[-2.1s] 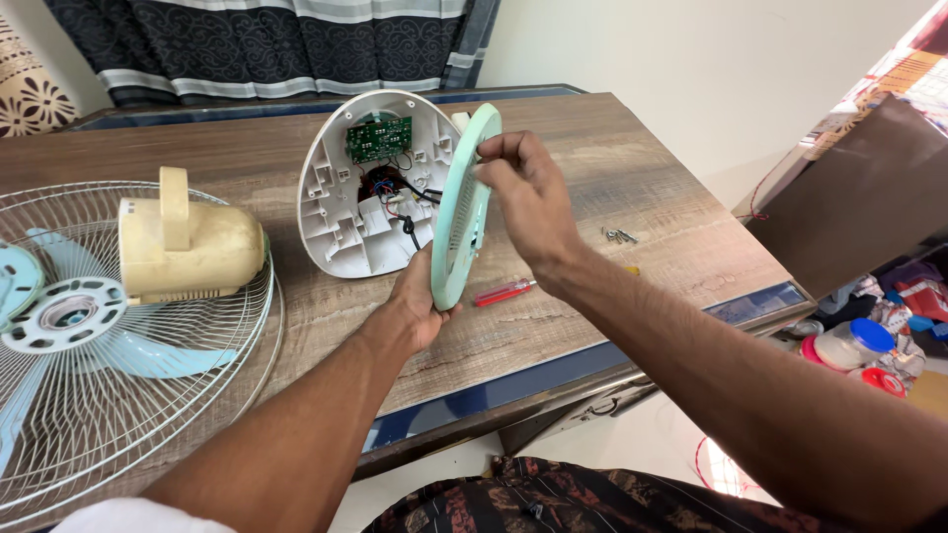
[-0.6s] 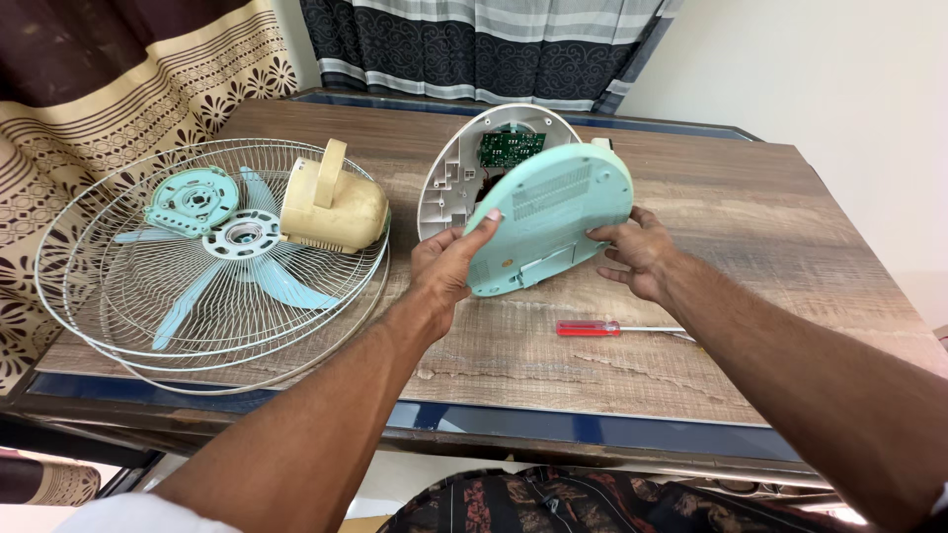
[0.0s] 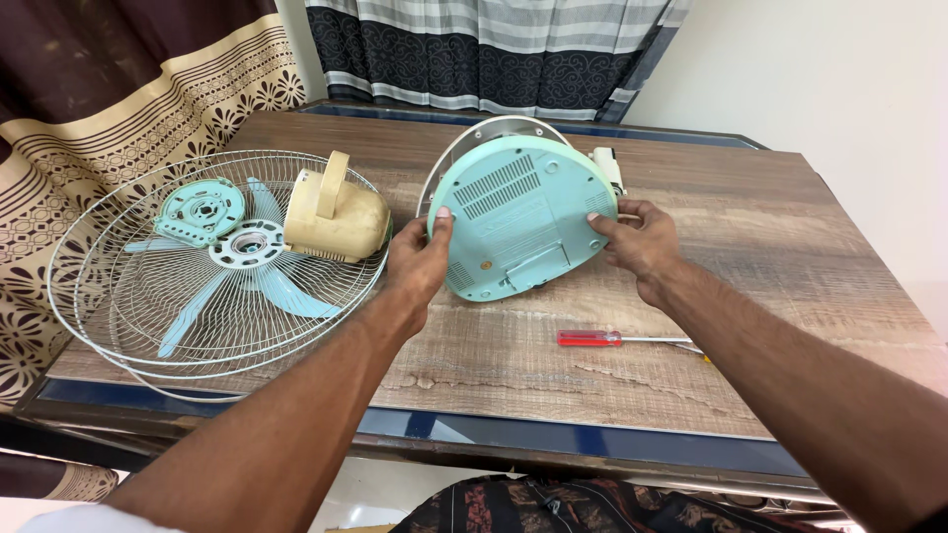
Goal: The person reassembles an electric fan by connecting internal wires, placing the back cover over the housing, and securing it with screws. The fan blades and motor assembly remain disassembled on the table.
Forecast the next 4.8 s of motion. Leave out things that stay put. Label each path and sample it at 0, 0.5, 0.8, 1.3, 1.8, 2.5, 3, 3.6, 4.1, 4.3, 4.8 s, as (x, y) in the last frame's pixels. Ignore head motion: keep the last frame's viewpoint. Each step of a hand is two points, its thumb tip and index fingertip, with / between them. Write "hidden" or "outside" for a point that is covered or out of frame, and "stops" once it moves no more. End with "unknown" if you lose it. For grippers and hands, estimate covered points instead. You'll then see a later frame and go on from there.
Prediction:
mint green fan base cover: (518, 218) (512, 221) (524, 219) (532, 213) (541, 238) (541, 213) (539, 206) (534, 197) (540, 195) stops
left hand: (446, 214)/(450, 223) (443, 219)/(443, 229) (479, 195)/(457, 195) (480, 213)/(464, 189) (495, 252)/(480, 249) (492, 218)/(476, 216) (490, 206)/(476, 202) (486, 188)/(483, 186) (492, 188)/(485, 184) (493, 190)/(487, 188) (483, 192)/(478, 180)
right hand: (591, 220)/(612, 210) (584, 234)/(596, 217) (585, 244)/(609, 224) (598, 234)/(614, 222) (613, 244)/(622, 229) (581, 253)/(590, 250) (528, 300)/(536, 277) (554, 313)/(582, 283) (539, 280)/(542, 294) (548, 283)/(548, 289) (563, 278)/(546, 282)

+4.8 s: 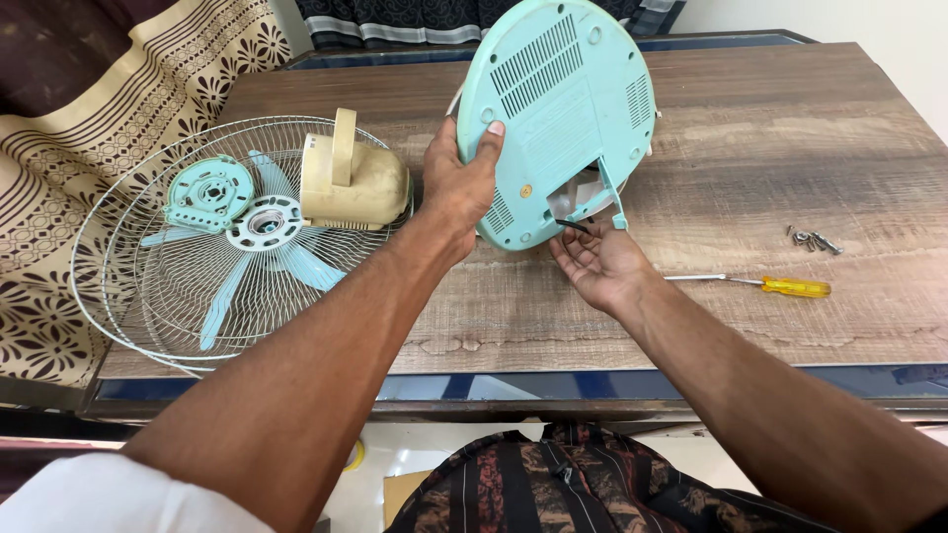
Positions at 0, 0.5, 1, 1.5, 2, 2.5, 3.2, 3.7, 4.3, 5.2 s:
mint green fan base cover: (557, 121) (556, 116) (548, 115) (550, 111) (546, 115) (549, 110) (545, 103) (559, 99) (550, 107) (548, 115)
left hand: (498, 132)/(490, 119) (498, 123)/(498, 115) (483, 123)/(481, 115) (487, 117)/(485, 104) (483, 121)/(474, 116) (545, 220)/(520, 217) (535, 212)/(525, 215) (549, 222)/(531, 216) (533, 217)/(520, 210) (518, 203)/(501, 204)
right hand: (590, 218)/(573, 225) (581, 227)/(572, 224) (575, 227)/(569, 220) (583, 210)/(570, 217) (575, 220)/(563, 226) (559, 223)/(547, 227) (551, 231)/(548, 236) (556, 228)/(550, 233) (555, 208)/(543, 224) (553, 210)/(540, 223)

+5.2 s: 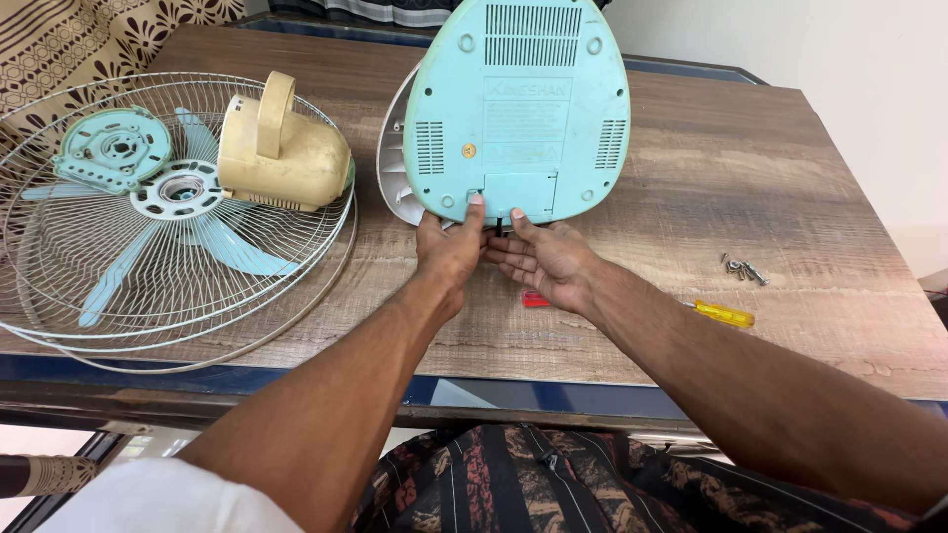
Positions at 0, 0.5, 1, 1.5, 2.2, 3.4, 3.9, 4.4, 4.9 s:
mint green fan base cover: (518, 116) (514, 110) (502, 105) (500, 112) (489, 126) (481, 133) (476, 135) (482, 101) (494, 71)
white fan base housing with motor neck: (393, 155) (393, 155) (393, 155) (393, 155) (393, 155) (632, 92) (622, 99) (630, 93) (636, 78)
left hand: (478, 201)/(462, 201) (471, 198)/(460, 208) (464, 202)/(446, 205) (446, 204)/(431, 204) (419, 212)/(392, 189) (407, 218)/(385, 205) (407, 207)/(384, 198) (410, 181)/(385, 179) (415, 133)/(394, 139)
right hand: (513, 214)/(498, 225) (506, 215)/(494, 226) (547, 191)/(566, 195) (569, 181)/(591, 178) (568, 197)/(587, 171) (556, 202)/(569, 164) (551, 203)/(560, 175) (565, 168)/(581, 130) (577, 137)/(599, 110)

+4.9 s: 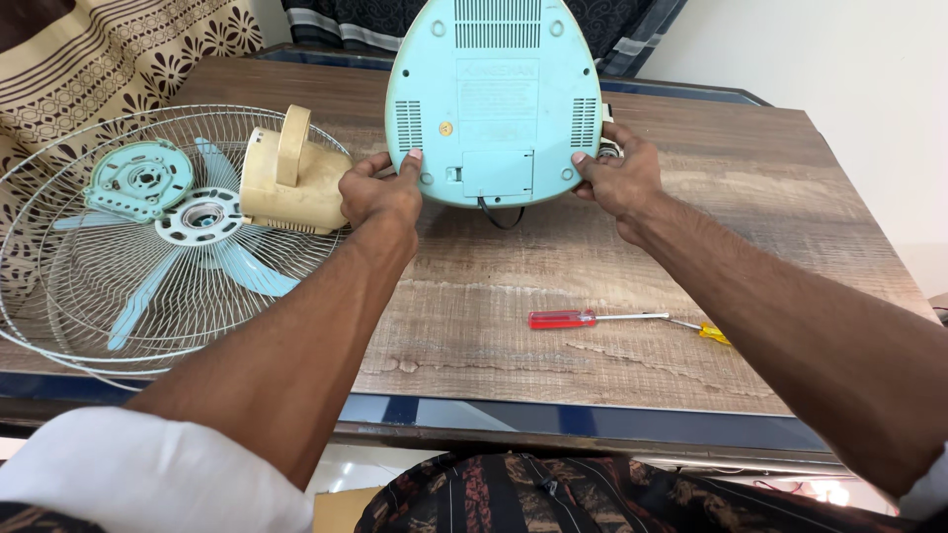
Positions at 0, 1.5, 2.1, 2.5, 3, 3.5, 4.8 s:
mint green fan base cover: (495, 96) (499, 80) (494, 83) (495, 87) (513, 140) (510, 146) (509, 149)
left hand: (417, 157)/(398, 163) (416, 132)/(393, 132) (410, 133)/(392, 137) (405, 134)/(363, 137) (426, 185)/(408, 184) (495, 78)/(477, 57) (523, 64)/(518, 53)
right hand: (578, 158)/(601, 131) (584, 143)/(604, 137) (581, 142)/(592, 130) (577, 134)/(581, 130) (552, 46)/(549, 45) (534, 58)/(535, 53) (525, 81)/(522, 61)

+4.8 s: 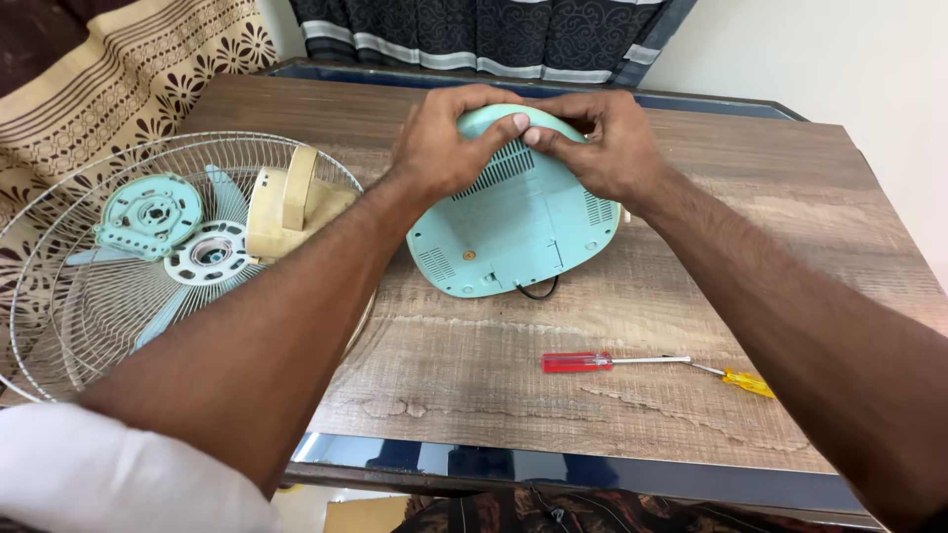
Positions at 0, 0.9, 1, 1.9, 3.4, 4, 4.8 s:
mint green fan base cover: (511, 207) (523, 203) (518, 202) (523, 193) (553, 199) (544, 202) (539, 194)
white fan base housing with motor neck: hidden (643, 132) (635, 132) (630, 152) hidden hidden (475, 152)
left hand: (524, 124)/(519, 108) (518, 125)/(511, 112) (508, 116)/(507, 103) (485, 114)/(483, 107) (556, 116)/(537, 80) (524, 158)/(511, 127) (493, 237)/(472, 217)
right hand: (526, 140)/(524, 115) (567, 157)/(562, 136) (577, 164)/(568, 142) (609, 209)/(601, 190) (569, 120)/(559, 102) (522, 145)/(525, 106) (542, 134)/(541, 107)

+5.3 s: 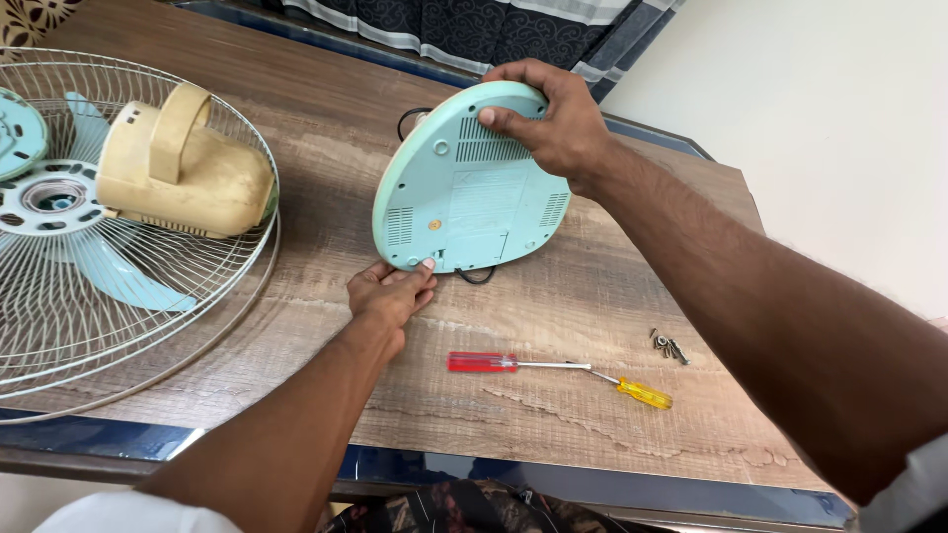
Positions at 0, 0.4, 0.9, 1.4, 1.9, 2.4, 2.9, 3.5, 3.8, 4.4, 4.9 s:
mint green fan base cover: (472, 181) (473, 179) (483, 185) (475, 184) (480, 186) (489, 190) (473, 187) stops
left hand: (431, 268)/(419, 264) (430, 268)/(419, 265) (419, 215)/(397, 171) (404, 189)/(385, 158) (411, 191)/(389, 157) (449, 208)/(399, 142) (497, 219)/(476, 185) (514, 253)/(520, 244) (519, 270)/(527, 261) (563, 302)/(569, 293) (645, 312)/(641, 300)
right hand: (480, 119)/(486, 90) (479, 122)/(493, 76) (541, 161)/(551, 125) (548, 167)/(550, 141) (549, 178)/(563, 142) (589, 200)/(597, 167) (607, 223)/(602, 197) (571, 254)/(560, 236) (568, 267)/(559, 257) (608, 292)/(599, 283) (713, 265)/(699, 258)

